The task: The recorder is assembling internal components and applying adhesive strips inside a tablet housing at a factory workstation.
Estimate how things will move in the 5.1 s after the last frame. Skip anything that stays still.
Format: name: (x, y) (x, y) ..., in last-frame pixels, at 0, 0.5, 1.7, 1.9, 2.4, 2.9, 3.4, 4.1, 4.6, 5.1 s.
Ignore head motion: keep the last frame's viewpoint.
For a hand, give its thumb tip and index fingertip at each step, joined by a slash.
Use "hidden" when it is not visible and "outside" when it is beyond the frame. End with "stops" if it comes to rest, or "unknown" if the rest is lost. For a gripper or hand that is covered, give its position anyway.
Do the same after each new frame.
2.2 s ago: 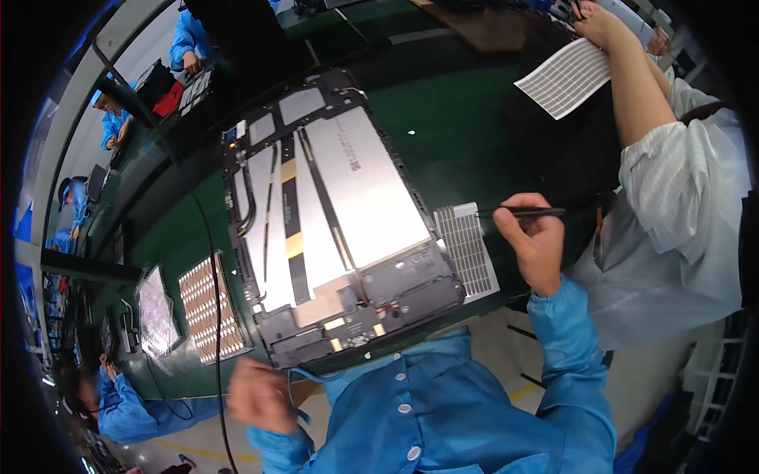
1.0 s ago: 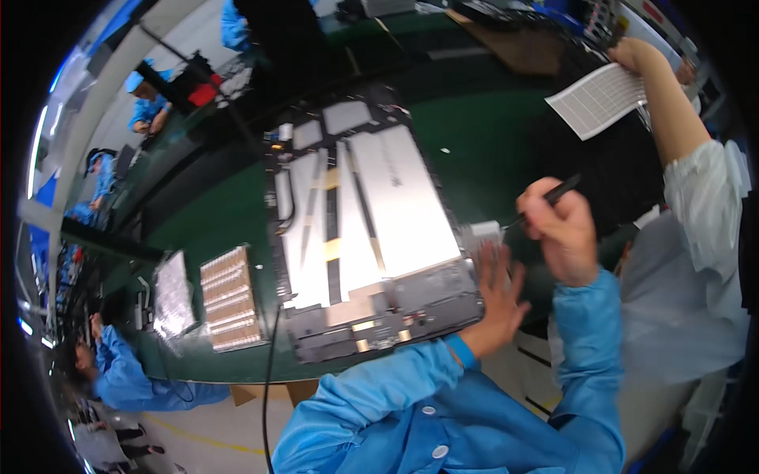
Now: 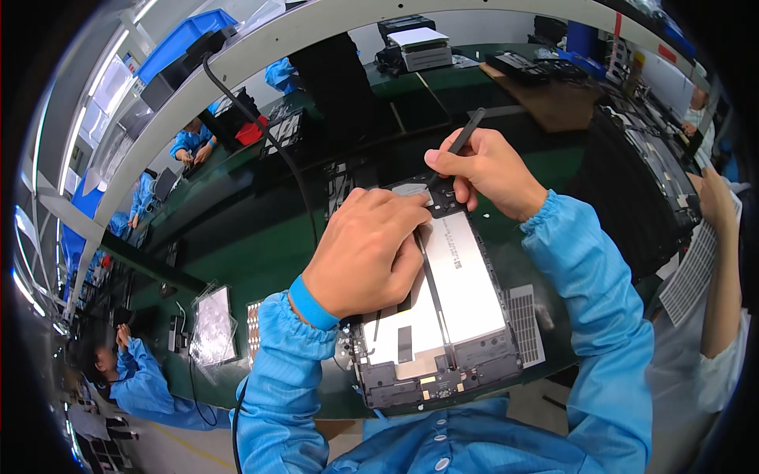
black tweezers: (458, 143) (472, 101) (477, 415) (461, 415) (406, 412) (408, 419) (389, 441) (458, 457) (536, 180) (478, 166)
small wired component: hidden hidden hidden (358, 348) (371, 423) (372, 419) (363, 414) (399, 444) hidden hidden
left hand: (404, 238)/(418, 221) (417, 230)/(437, 196) (368, 344)/(361, 345) (355, 347)/(353, 345) (367, 427)/(363, 424) (370, 427)/(368, 419) (364, 424)/(362, 418) (377, 441)/(381, 447) (427, 227)/(426, 217) (434, 211)/(429, 210)
right hand: (426, 152)/(439, 166) (437, 125)/(447, 123) (456, 423)/(456, 413) (438, 424)/(439, 415) (376, 413)/(372, 408) (375, 427)/(377, 413) (372, 420)/(365, 412) (394, 457)/(401, 422) (487, 199)/(484, 190) (446, 200)/(461, 187)

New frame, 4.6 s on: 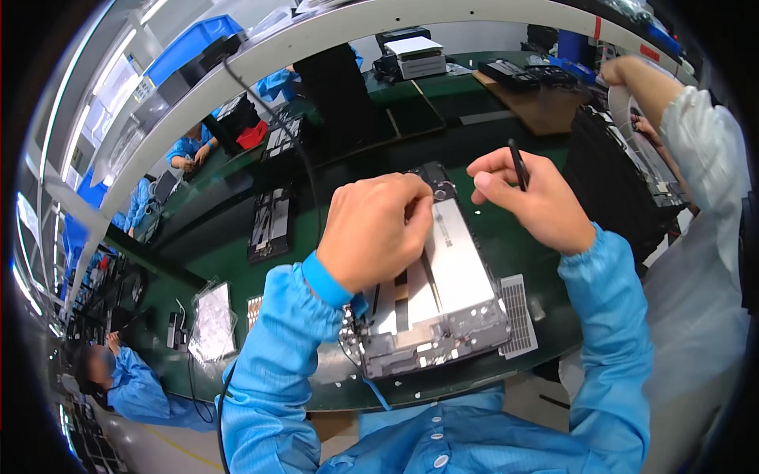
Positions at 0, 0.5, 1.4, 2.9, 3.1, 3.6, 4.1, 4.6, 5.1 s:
black tweezers: (519, 168) (469, 160) (456, 149) hidden hidden hidden (577, 290) (536, 275) (534, 271)
black and silver tablet housing: (427, 273) (427, 273) (427, 273) (493, 116) (494, 133) (485, 160) (468, 167) stops
left hand: (424, 210)/(423, 202) (430, 199)/(425, 200) (427, 192)/(421, 196) (345, 240)/(347, 187) (309, 295)/(321, 260) (329, 348)/(339, 341) (492, 402)/(499, 384) (544, 340)/(529, 308) (549, 342)/(534, 310)
right hand: (477, 185)/(475, 179) (440, 190)/(454, 180) (441, 194)/(456, 172) (549, 120)/(538, 124) (529, 134)/(529, 138) (506, 155)/(512, 148) (578, 263)/(551, 280) (521, 280)/(526, 270) (518, 279)/(522, 270)

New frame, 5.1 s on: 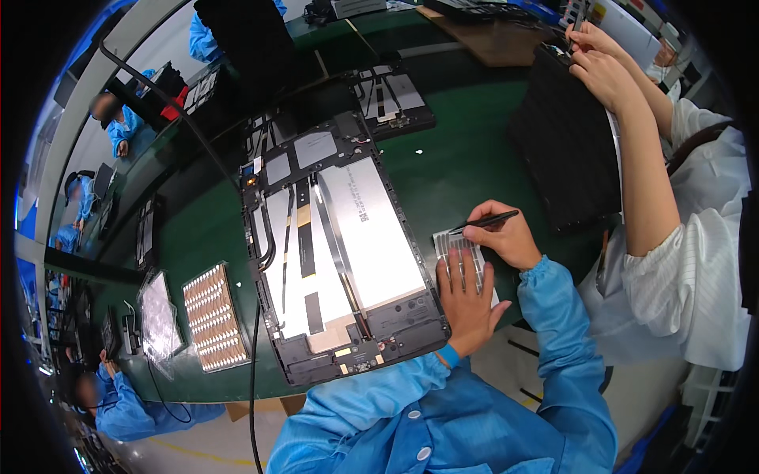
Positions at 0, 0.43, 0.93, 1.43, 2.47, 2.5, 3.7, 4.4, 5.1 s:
black tweezers: (484, 222) (503, 231) (302, 106) (298, 112) (360, 63) (403, 73) (466, 214) (374, 91) (358, 95)
left hand: (506, 302)/(486, 265) (507, 297)/(485, 260) (417, 465)/(419, 435) (246, 261)/(241, 244) (255, 236)/(256, 200) (247, 251)/(246, 210) (503, 301)/(486, 264) (345, 368)/(351, 342) (301, 208)/(314, 184)
right hand: (464, 232)/(469, 220) (480, 236)/(485, 230) (265, 130)/(294, 128) (265, 142)/(291, 142) (313, 100)/(330, 86) (352, 105)/(369, 91) (450, 221)/(454, 214) (331, 101)/(351, 110) (325, 110)/(340, 120)

